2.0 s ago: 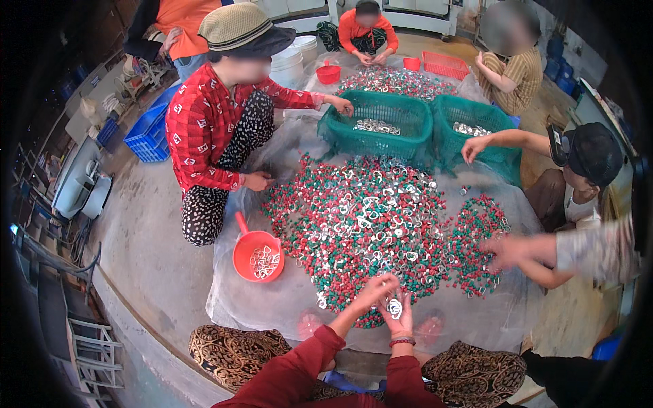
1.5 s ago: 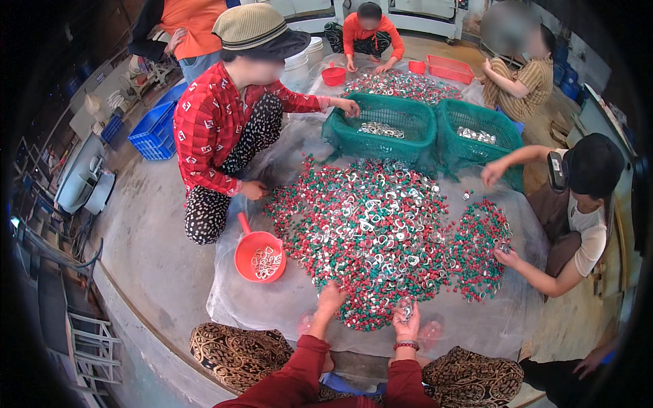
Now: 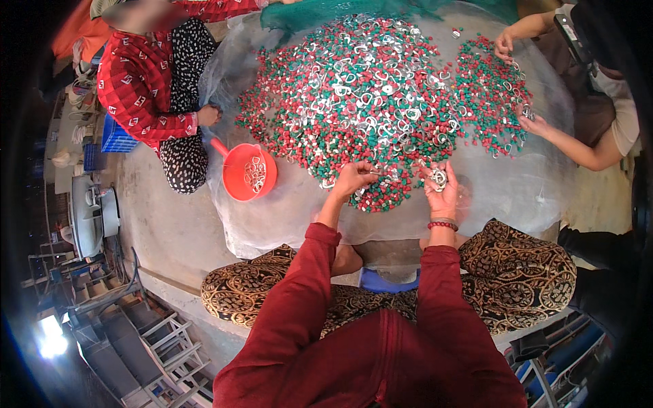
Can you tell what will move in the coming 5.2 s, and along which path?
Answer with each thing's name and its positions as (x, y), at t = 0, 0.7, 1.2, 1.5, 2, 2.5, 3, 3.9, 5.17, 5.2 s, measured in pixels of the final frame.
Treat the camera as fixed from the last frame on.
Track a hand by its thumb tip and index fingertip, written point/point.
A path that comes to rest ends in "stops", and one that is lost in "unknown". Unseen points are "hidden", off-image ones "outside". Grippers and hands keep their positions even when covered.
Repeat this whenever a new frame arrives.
handful of silver metal pieces: (438, 180) (421, 185) (425, 181) (445, 184) (458, 192) (449, 185) (454, 183) (417, 185) (434, 179) (432, 178)
left hand: (375, 176)/(372, 174) (378, 170)/(374, 164) (366, 142)/(364, 138) (403, 149)/(404, 145) (459, 154)/(461, 150) (441, 147)/(440, 143) (383, 140)/(390, 133) (394, 169)/(393, 164) (347, 168)/(339, 157) (342, 166)/(333, 156)
right hand: (447, 162)/(440, 166) (424, 166)/(415, 165) (428, 163)/(422, 166) (459, 170)/(449, 173) (473, 188)/(467, 183) (463, 176)/(455, 170) (467, 171)/(462, 171) (430, 170)/(422, 168) (444, 166)/(437, 160) (442, 165)/(435, 160)

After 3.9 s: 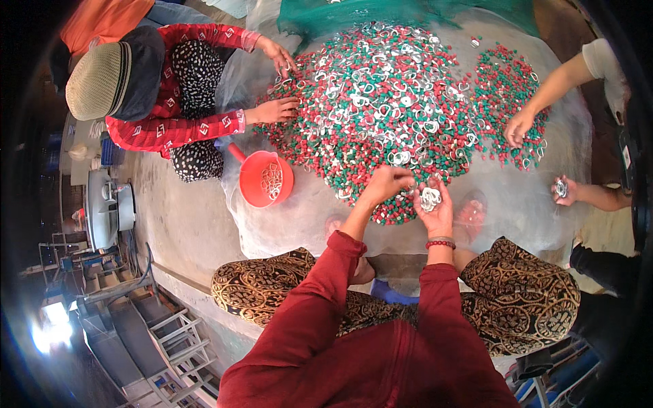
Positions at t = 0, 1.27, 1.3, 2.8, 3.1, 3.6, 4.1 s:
handful of silver metal pieces: (431, 198) (448, 193) (446, 191) (430, 193) (448, 195) (442, 187) (428, 191)
left hand: (409, 181)/(407, 175) (362, 178)/(354, 166) (357, 175)/(349, 165) (412, 165)/(413, 161) (397, 145)/(397, 141) (341, 149)/(341, 139) (370, 150)/(373, 144)
right hand: (445, 183)/(437, 180) (458, 179)/(452, 173) (456, 178)/(450, 174) (446, 176)/(433, 177) (457, 176)/(449, 179) (458, 177)/(448, 168) (443, 180)/(429, 171)

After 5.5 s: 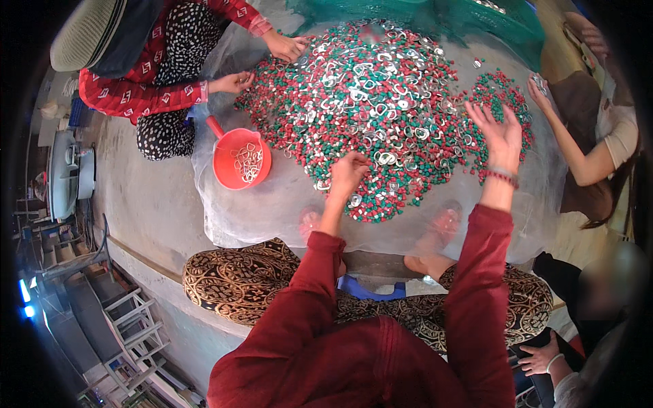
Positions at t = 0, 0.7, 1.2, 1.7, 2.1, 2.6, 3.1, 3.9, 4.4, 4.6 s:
handful of silver metal discs: hidden (386, 160) (424, 168) (433, 194) (434, 200) (404, 209) (438, 212) (415, 202) (436, 197) (435, 195)
left hand: (365, 169)/(362, 158) (332, 170)/(331, 164) (383, 161)/(385, 154) (383, 145)/(378, 146) (362, 185)/(356, 174) (397, 198)/(395, 188) (388, 196)/(387, 183) (388, 171)/(389, 161) (385, 173)/(388, 168) (381, 190)/(387, 183)
right hand: (501, 107)/(495, 106) (402, 172)/(402, 159) (427, 169)/(426, 167) (453, 171)/(442, 185) (442, 183)/(436, 177) (422, 191)/(407, 189) (445, 202)/(446, 193) (428, 184)/(414, 180) (446, 185)/(439, 175) (443, 184)/(439, 174)

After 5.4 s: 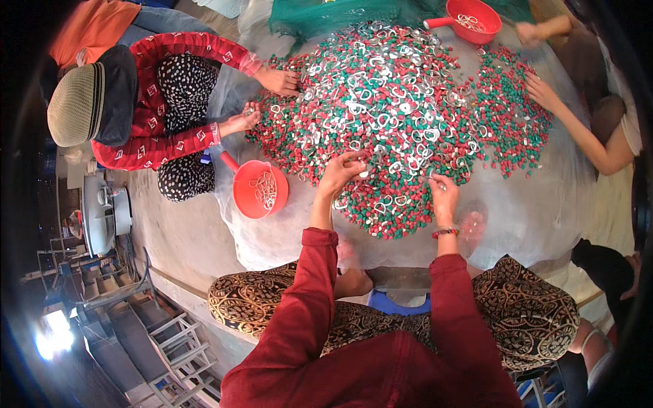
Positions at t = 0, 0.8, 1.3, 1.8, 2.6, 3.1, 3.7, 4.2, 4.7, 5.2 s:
handful of silver metal discs: (439, 185) (457, 207) (438, 213) (434, 215) (438, 212) (444, 198) (449, 194) (450, 104) hidden hidden
left hand: (361, 164)/(360, 153) (388, 178)/(380, 175) (445, 211)/(444, 199) (458, 176)/(465, 173) (445, 161)/(447, 155) (439, 160)/(442, 153) (347, 174)/(336, 168) (312, 179)/(304, 170) (324, 168)/(312, 160) (388, 175)/(386, 165)
right hand: (430, 180)/(433, 177) (467, 195)/(460, 190) (451, 194)/(437, 188) (449, 202)/(441, 196) (448, 200)/(441, 195) (459, 189)/(448, 179) (464, 181)/(455, 173) (457, 93)/(452, 88) outside (442, 138)/(442, 114)

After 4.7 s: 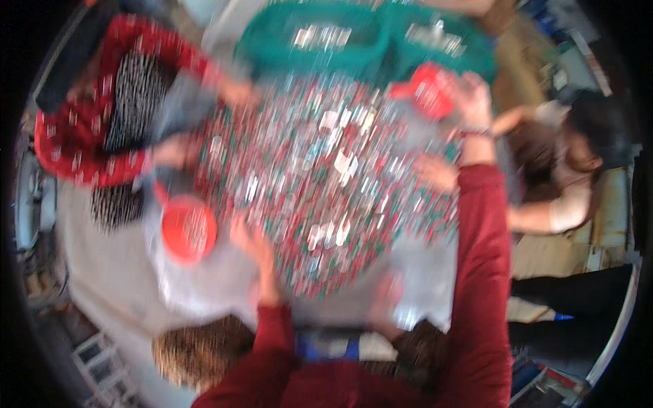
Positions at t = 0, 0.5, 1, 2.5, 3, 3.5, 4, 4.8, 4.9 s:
small handful of silver metal discs: hidden hidden hidden hidden hidden (350, 247) (362, 263) (366, 267) (366, 269)
left hand: (252, 226)/(241, 216) (314, 235)/(313, 225) (315, 250)/(309, 245) (349, 215)/(349, 206) (340, 240)/(342, 232) (348, 250)/(349, 239) (365, 268)/(367, 259) (389, 212)/(397, 204) (392, 216)/(400, 209)
right hand: (462, 69)/(448, 68) (372, 202)/(376, 180) (349, 252)/(353, 236) (354, 249)/(348, 246) (354, 258)/(356, 250) (364, 244)/(360, 241) (381, 253)/(368, 250) (377, 257)/(373, 246) (378, 257)/(374, 248)

